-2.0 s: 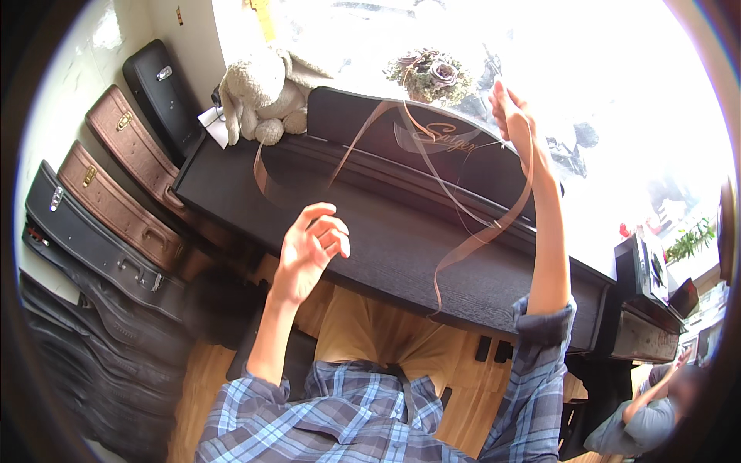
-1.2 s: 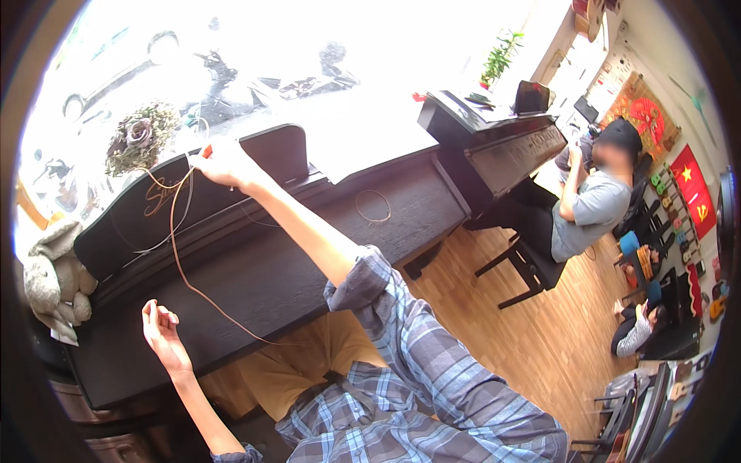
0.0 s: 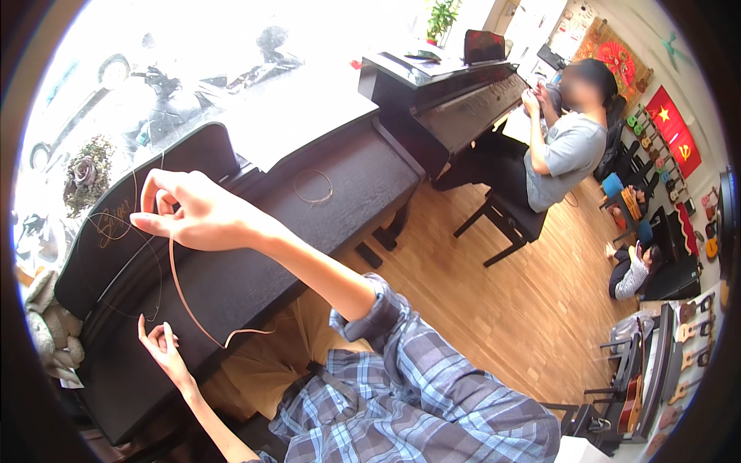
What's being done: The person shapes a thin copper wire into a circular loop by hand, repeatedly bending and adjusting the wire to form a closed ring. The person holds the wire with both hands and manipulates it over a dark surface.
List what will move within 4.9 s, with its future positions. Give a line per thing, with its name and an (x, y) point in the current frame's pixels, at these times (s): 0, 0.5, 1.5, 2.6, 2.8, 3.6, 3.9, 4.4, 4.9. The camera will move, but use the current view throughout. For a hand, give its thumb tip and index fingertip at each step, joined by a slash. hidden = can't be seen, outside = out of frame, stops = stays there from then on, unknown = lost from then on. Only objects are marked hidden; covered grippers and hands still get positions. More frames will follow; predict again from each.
thick copper wire: (189, 303) (361, 297) (230, 397) hidden hidden (192, 433) (308, 380) (374, 336) (363, 354)
thin silver wire: hidden hidden hidden hidden hidden (218, 456) (138, 436) (102, 308) (128, 335)
left hand: (163, 325)/(144, 315) (165, 396)/(159, 403) (262, 387)/(261, 389) (260, 394)/(258, 390) (261, 393)/(261, 392) (213, 456)/(218, 456) (155, 446)/(161, 443) (28, 236)/(36, 234) (57, 252)/(56, 250)
right hand: (138, 225)/(155, 214) (257, 208)/(251, 219) (180, 350)/(222, 385) (158, 314)/(183, 331) (161, 319)/(182, 333) (157, 405)/(190, 413) (274, 334)/(285, 370) (344, 278)/(338, 324) (336, 273)/(331, 319)

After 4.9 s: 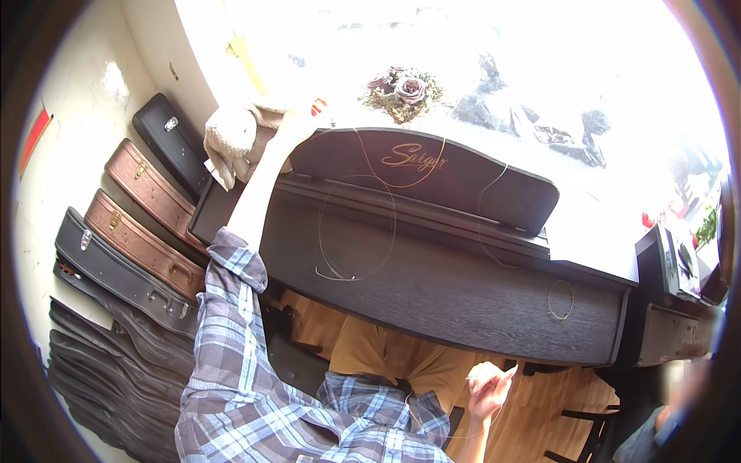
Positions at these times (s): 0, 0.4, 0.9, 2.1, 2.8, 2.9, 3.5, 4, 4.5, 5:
thick copper wire: (463, 433) (437, 444) (440, 376) (460, 286) (467, 270) (470, 275) (469, 280) (453, 272) (447, 269) (455, 302)
left hand: (325, 107)/(325, 106) (314, 124)/(302, 107) (417, 390)/(417, 344) (438, 288)/(439, 300) (450, 281)/(451, 291) (454, 288)/(452, 295) (453, 293)/(457, 296) (437, 279)/(443, 287) (432, 281)/(437, 289) (443, 295)/(440, 308)
right hand: (521, 374)/(477, 392) (515, 372)/(473, 388) (445, 336)/(450, 341) (489, 282)/(497, 268) (474, 288)/(473, 292) (472, 289)/(472, 293) (453, 294)/(460, 286) (440, 306)/(451, 298) (452, 311)/(458, 310) (448, 304)/(450, 290)

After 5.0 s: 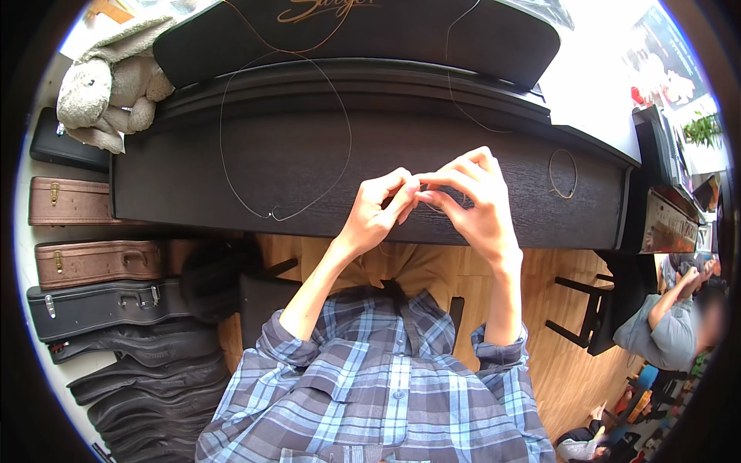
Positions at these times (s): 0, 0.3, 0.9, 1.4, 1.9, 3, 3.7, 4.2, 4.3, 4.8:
thick copper wire: (434, 191) (439, 199) (434, 189) (435, 200) (449, 205) (430, 205) (424, 208) (430, 211) (431, 212) (437, 212)
left hand: (415, 183)/(414, 200) (416, 180)/(422, 190) (412, 176)/(419, 186) (424, 189)/(434, 189) (420, 183)/(429, 194) (409, 172)/(407, 181) (409, 179)/(412, 192) (414, 186)/(418, 198) (412, 187)/(417, 200) (416, 184)/(418, 194)
right hand: (425, 195)/(423, 177) (432, 187)/(429, 171) (417, 199)/(423, 184) (425, 198)/(419, 178) (445, 175)/(456, 172) (441, 189)/(440, 176) (438, 194)/(438, 173) (444, 193)/(449, 170) (437, 196)/(442, 176) (438, 214)/(441, 201)

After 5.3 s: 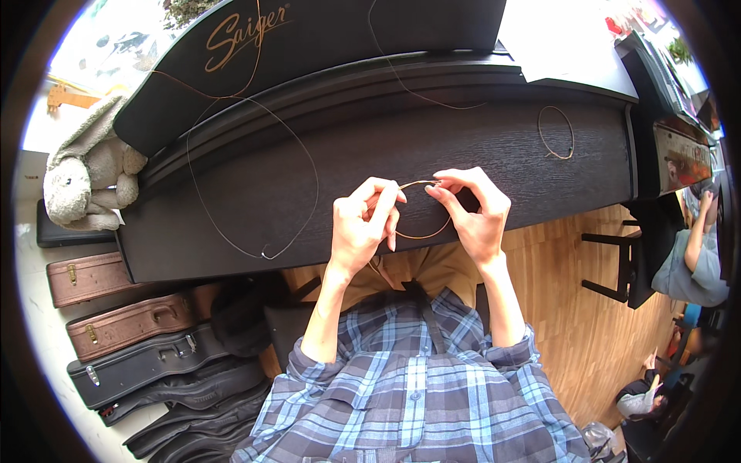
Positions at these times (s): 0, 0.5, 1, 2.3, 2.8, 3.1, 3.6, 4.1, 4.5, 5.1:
thick copper wire: (420, 210) (417, 209) (422, 209) (377, 173) (386, 174) (390, 174) (371, 164) (398, 168) (392, 166) (411, 185)
left hand: (394, 190)/(402, 201) (391, 188)/(401, 198) (395, 190)/(396, 195) (347, 189)/(357, 192) (355, 198)/(367, 197) (366, 201)/(374, 200) (344, 180)/(354, 180) (366, 188)/(370, 191) (357, 186)/(364, 188) (382, 192)/(383, 194)
right hand: (432, 189)/(437, 176) (429, 188)/(432, 180) (441, 191)/(439, 194) (391, 252)/(394, 247) (464, 250)/(466, 247) (494, 254)/(497, 253) (549, 236)/(555, 231) (605, 231)/(599, 220) (628, 217)/(627, 207) (554, 240)/(539, 222)

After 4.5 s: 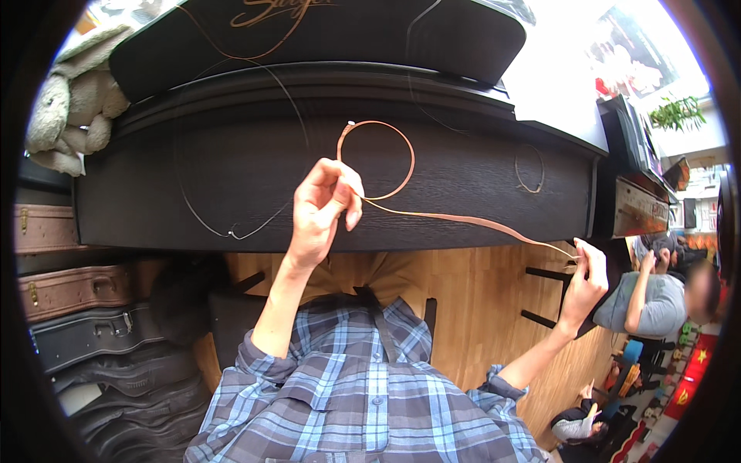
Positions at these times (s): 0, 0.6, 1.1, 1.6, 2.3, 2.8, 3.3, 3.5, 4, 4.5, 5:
thick copper wire: (377, 168) (405, 187) (409, 196) (400, 203) (389, 178) (376, 197) (351, 192) (355, 192) (380, 220) (389, 220) (387, 232)
left hand: (345, 180)/(351, 183) (368, 190)/(368, 192) (369, 192)/(373, 194) (349, 178)/(360, 189) (335, 172)/(347, 179) (347, 176)/(358, 189) (310, 161)/(326, 169) (313, 163)/(331, 171) (351, 174)/(368, 189) (373, 181)/(382, 186) (363, 183)/(376, 193)
right hand: (583, 249)/(583, 241) (534, 250)/(518, 236) (444, 195)/(449, 194) (438, 232)/(462, 203) (530, 266)/(538, 260) (380, 253)/(404, 222) (446, 271)/(449, 276) (481, 285)/(486, 283) (552, 239)/(541, 207) (494, 231)/(462, 228) (403, 220)/(407, 215)

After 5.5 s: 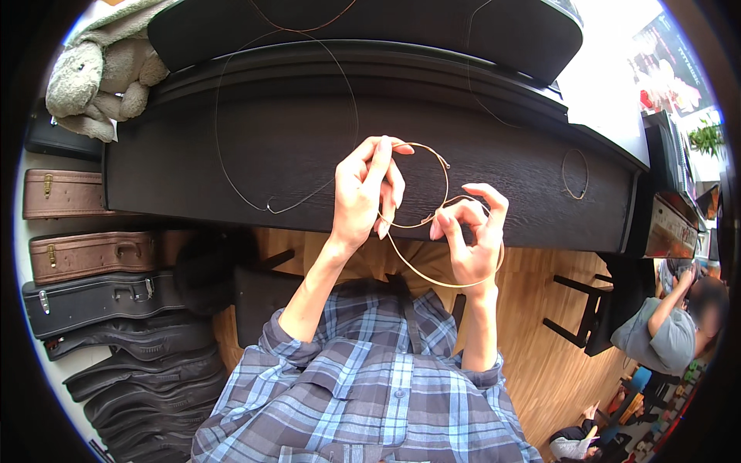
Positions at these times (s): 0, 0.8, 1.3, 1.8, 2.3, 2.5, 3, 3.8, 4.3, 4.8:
thick copper wire: (417, 199) (421, 199) (429, 170) (434, 209) (433, 208) (433, 205) (433, 205) (435, 214) (433, 213) (441, 218)
left hand: (380, 140)/(407, 153) (416, 139)/(428, 153) (397, 165)/(409, 179) (425, 174)/(415, 198) (415, 173)/(421, 187) (413, 183)/(421, 185) (405, 182)/(413, 180) (417, 195)/(399, 182) (417, 215)/(422, 198) (424, 215)/(415, 190)
right hand: (436, 214)/(464, 185) (483, 211)/(499, 175) (459, 159)/(448, 164) (437, 182)/(435, 169) (457, 177)/(448, 180) (460, 176)/(451, 177) (459, 181)/(451, 176) (449, 191)/(446, 187) (456, 178)/(451, 172) (464, 185)/(458, 180)

